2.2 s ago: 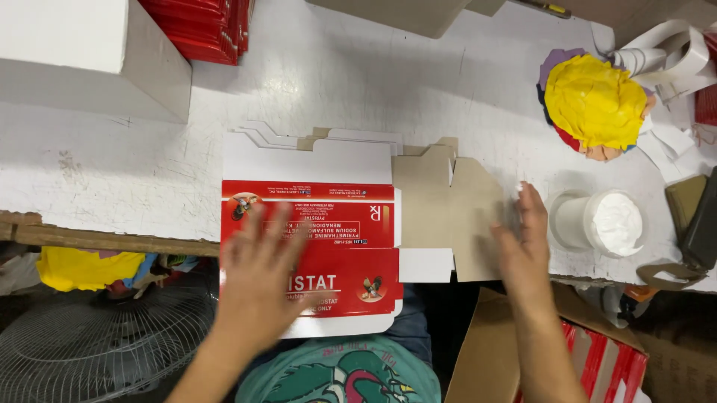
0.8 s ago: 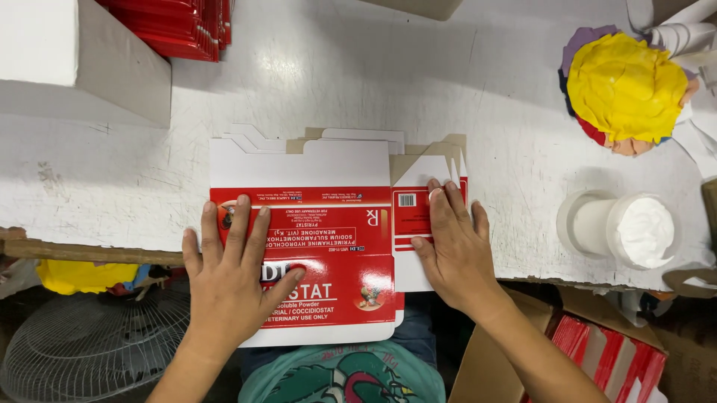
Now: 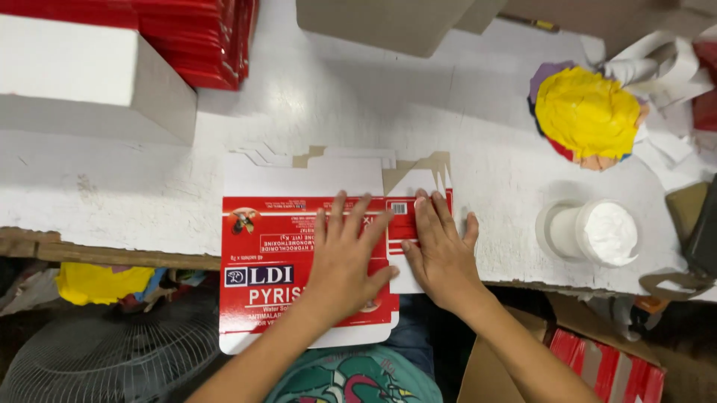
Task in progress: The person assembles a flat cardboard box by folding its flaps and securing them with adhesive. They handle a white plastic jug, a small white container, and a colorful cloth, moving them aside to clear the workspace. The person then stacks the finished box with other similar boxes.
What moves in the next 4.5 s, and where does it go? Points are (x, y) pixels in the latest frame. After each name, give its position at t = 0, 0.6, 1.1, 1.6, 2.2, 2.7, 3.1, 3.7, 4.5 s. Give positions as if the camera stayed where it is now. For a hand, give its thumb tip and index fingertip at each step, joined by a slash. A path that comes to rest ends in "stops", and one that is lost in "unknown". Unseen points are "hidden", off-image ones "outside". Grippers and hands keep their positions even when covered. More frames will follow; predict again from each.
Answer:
red and white printed carton: hidden hidden (372, 22) (324, 238) (336, 243) stops
left hand: (392, 261)/(384, 210) (385, 254)/(386, 217) (284, 222)/(292, 187) (341, 364)/(333, 269) (339, 359)/(335, 282) (337, 357)/(334, 282) (341, 357)/(336, 284) (342, 354)/(335, 283) (307, 267)/(282, 212)

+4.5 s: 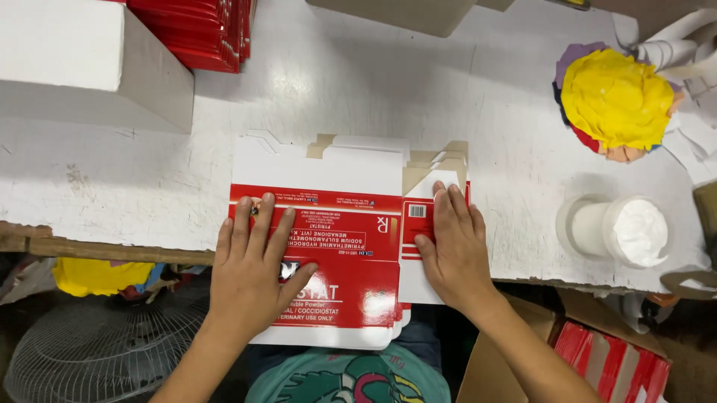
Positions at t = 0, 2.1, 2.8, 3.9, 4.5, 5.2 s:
red and white printed carton: (344, 243) (332, 254) hidden hidden hidden hidden
left hand: (315, 266)/(288, 211) (393, 268)/(392, 218) (342, 358)/(338, 269) (334, 365)/(339, 282) (341, 372)/(329, 285) (345, 367)/(329, 280)
right hand: (421, 235)/(445, 187) outside (427, 273)/(442, 228) (478, 267)/(518, 222) (611, 253)/(660, 235) (624, 287)/(612, 263)

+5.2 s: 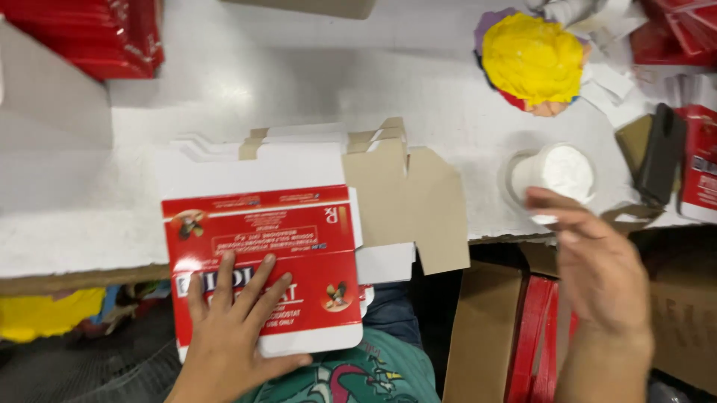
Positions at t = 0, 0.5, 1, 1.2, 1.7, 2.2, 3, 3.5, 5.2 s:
red and white printed carton: (291, 246) (293, 244) (295, 244) (295, 243) (285, 243) (291, 244) (290, 244) (291, 243) (281, 262)
left hand: (310, 361)/(281, 278) (312, 364)/(283, 281) (313, 364)/(284, 281) (312, 363)/(282, 282) (268, 286)/(229, 232) (265, 287)/(229, 233) (359, 300)/(338, 245) (239, 286)/(189, 251) (352, 271)/(334, 221)
right hand: (555, 236)/(540, 215) (366, 211)/(354, 192) (371, 223)/(354, 206) (386, 271)/(362, 249) (435, 246)/(475, 181) (368, 229)/(381, 178) (363, 230)/(372, 181) (365, 229)/(373, 181) outside

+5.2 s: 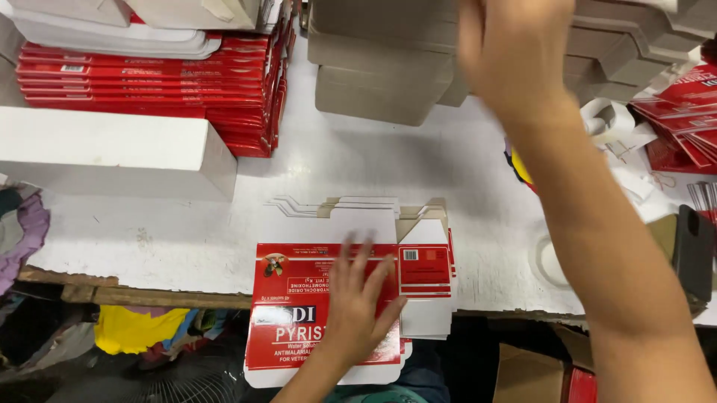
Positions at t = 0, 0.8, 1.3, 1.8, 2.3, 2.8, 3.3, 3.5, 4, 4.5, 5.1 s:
left hand: (409, 305)/(398, 261) outside/(354, 303) (183, 303)/(181, 288) (366, 390)/(355, 305) (370, 398)/(355, 309) (369, 395)/(356, 309) (370, 390)/(358, 307) (372, 392)/(359, 307) (371, 390)/(357, 309) (370, 394)/(355, 309) (328, 323)/(299, 270)
right hand: (482, 2)/outside (429, 286)/(447, 233) (425, 283)/(447, 234) (436, 281)/(426, 252) (428, 273)/(407, 253) (434, 320)/(412, 300) (471, 302)/(509, 244) (483, 285)/(516, 232) (425, 274)/(405, 250) (467, 295)/(454, 269) (416, 287)/(431, 240)

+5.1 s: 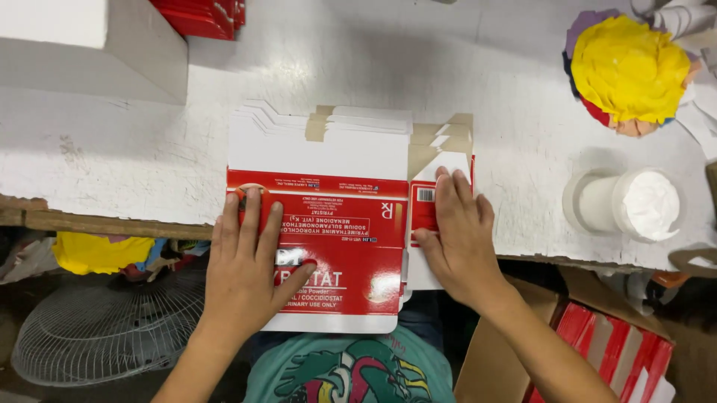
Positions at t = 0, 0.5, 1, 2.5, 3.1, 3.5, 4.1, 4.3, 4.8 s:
red and white printed carton: (345, 232) (342, 228) (342, 225) (318, 266) hidden hidden hidden hidden hidden
red and white printed carton: hidden hidden hidden hidden (322, 225) (336, 243) (333, 238) (336, 234) (344, 236)
left hand: (310, 267)/(274, 204) (312, 266)/(272, 204) (403, 198)/(384, 175) (338, 315)/(306, 284) (331, 346)/(345, 248) (334, 354)/(342, 279) (326, 340)/(326, 266) (331, 338)/(330, 266) (335, 346)/(333, 268)

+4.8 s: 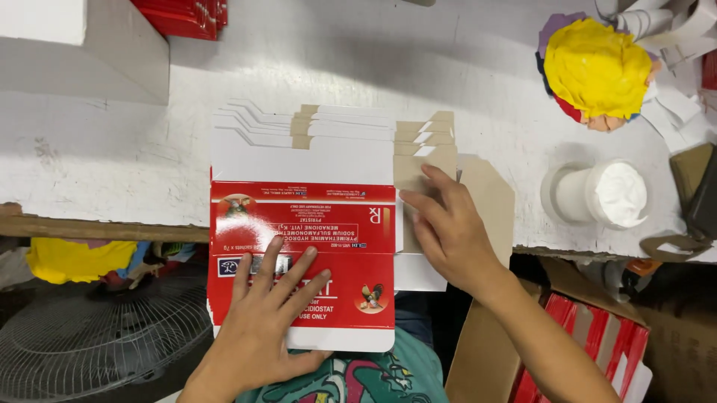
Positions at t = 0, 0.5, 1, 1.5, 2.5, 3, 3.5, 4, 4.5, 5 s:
left hand: (328, 349)/(324, 272) (328, 354)/(325, 274) (328, 354)/(326, 274) (312, 311)/(293, 238) (292, 283)/(261, 222) (297, 265)/(265, 218) (394, 229)/(377, 193) (399, 245)/(400, 203) (398, 244)/(398, 202) (392, 214)/(386, 191)
right hand: (416, 219)/(405, 194) (420, 218)/(404, 199) (423, 247)/(403, 222) (512, 229)/(539, 187) (411, 231)/(436, 182) (410, 228)/(432, 179) (408, 223)/(435, 175) (574, 238)/(650, 219) (567, 255)/(605, 229) (535, 71)/(581, 58)

